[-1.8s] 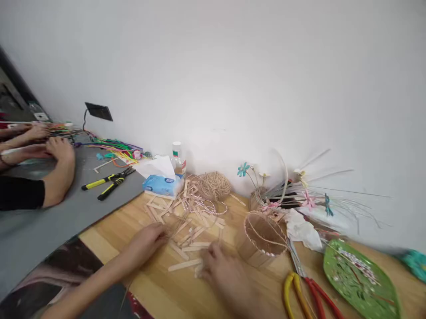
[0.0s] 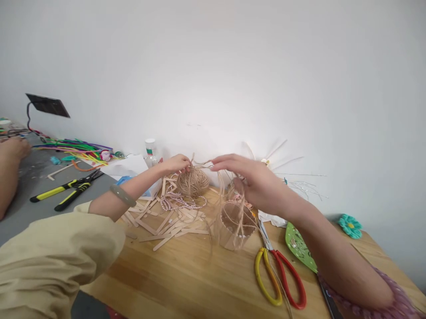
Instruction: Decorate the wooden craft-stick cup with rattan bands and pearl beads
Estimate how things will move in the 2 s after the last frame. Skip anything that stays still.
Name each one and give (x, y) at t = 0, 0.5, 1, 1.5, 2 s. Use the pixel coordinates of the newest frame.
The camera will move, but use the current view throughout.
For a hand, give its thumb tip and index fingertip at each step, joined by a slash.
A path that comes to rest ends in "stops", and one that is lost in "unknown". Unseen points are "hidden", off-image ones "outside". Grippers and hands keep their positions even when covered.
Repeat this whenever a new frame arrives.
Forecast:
bunch of tan twine strands: (212, 175) (198, 163) (231, 132) (245, 207) (240, 207)
left hand: (195, 163)/(193, 167) (189, 138)/(189, 134) (244, 89)/(237, 97) (223, 195)/(218, 203) (229, 209)/(227, 205)
right hand: (243, 180)/(208, 171) (235, 189)/(215, 182) (257, 83)/(240, 92) (293, 223)/(283, 228) (253, 222)/(256, 211)

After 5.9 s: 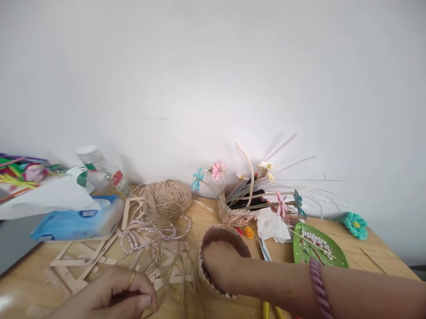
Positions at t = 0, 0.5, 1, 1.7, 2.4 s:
bunch of tan twine strands: (168, 275) hidden hidden (289, 293) outside

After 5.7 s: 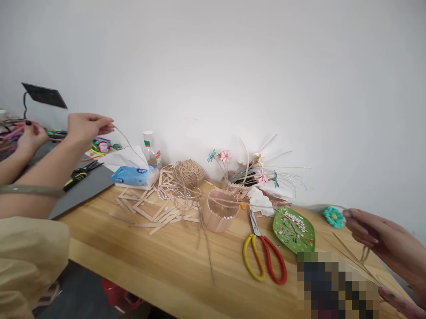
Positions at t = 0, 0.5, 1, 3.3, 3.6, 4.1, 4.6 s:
bunch of tan twine strands: (230, 201) (232, 204) (205, 182) (288, 192) (273, 199) (245, 117) (222, 182)
left hand: (110, 121)/(111, 120) (149, 144)/(144, 131) unknown

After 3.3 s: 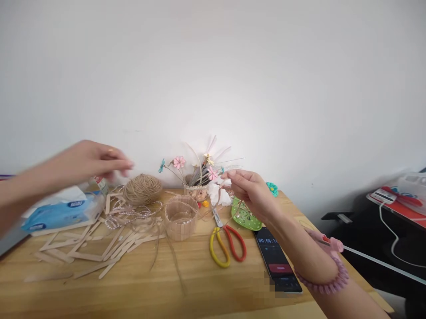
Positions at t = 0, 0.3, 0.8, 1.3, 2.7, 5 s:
wooden craft-stick cup: (181, 218) (181, 218) (181, 218) (181, 218) (181, 218) (171, 220)
bunch of tan twine strands: (216, 184) (207, 193) (164, 129) (169, 190) (179, 224) (177, 218)
left hand: (135, 172)/(129, 173) (207, 200)/(204, 197) unknown
right hand: (227, 171)/(221, 180) (211, 178)/(205, 187) (213, 168)/(208, 177) (211, 181)/(212, 192) (203, 220)/(201, 224) (188, 231)/(192, 245)

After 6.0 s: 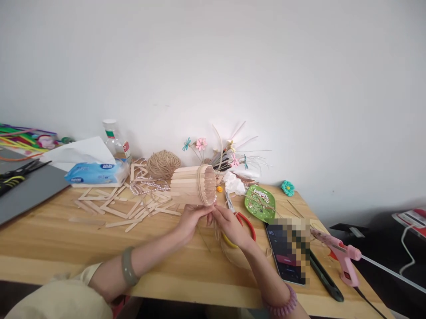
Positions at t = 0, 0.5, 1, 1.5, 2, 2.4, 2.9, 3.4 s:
wooden craft-stick cup: (194, 185) (189, 168) (201, 215) (206, 218) (214, 215) (212, 209) (220, 193) (222, 197)
bunch of tan twine strands: (202, 186) (204, 173) (211, 198) (209, 208) (211, 204) (211, 200) (207, 201) (211, 208)
left hand: (215, 207)/(214, 210) (204, 188)/(202, 185) (197, 191)/(197, 187) (194, 187)/(197, 187) (195, 190)/(201, 188) (195, 190)/(201, 187) (184, 193)/(194, 180) (192, 188)/(197, 183)
right hand: (212, 206)/(210, 223) (227, 198)/(221, 191) (215, 212)/(218, 200) (229, 217)/(220, 222) (222, 211)/(219, 210) (225, 205)/(220, 207) (216, 212)/(216, 202) (235, 201)/(232, 200)

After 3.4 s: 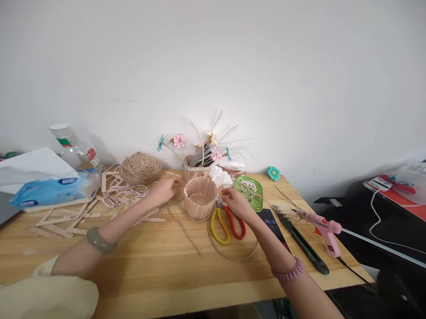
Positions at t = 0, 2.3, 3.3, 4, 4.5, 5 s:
bunch of tan twine strands: (198, 206) (193, 191) (206, 178) (207, 182) (207, 160) (158, 159)
left hand: (176, 189)/(181, 183) (179, 181)/(180, 163) (209, 174)/(207, 172) (212, 174)/(210, 170) (208, 140)/(205, 144) unknown
right hand: (222, 196)/(219, 195) (214, 206)/(212, 195) (211, 181)/(205, 183) (205, 178)/(202, 180) (208, 174)/(203, 173) (238, 238)/(230, 234)

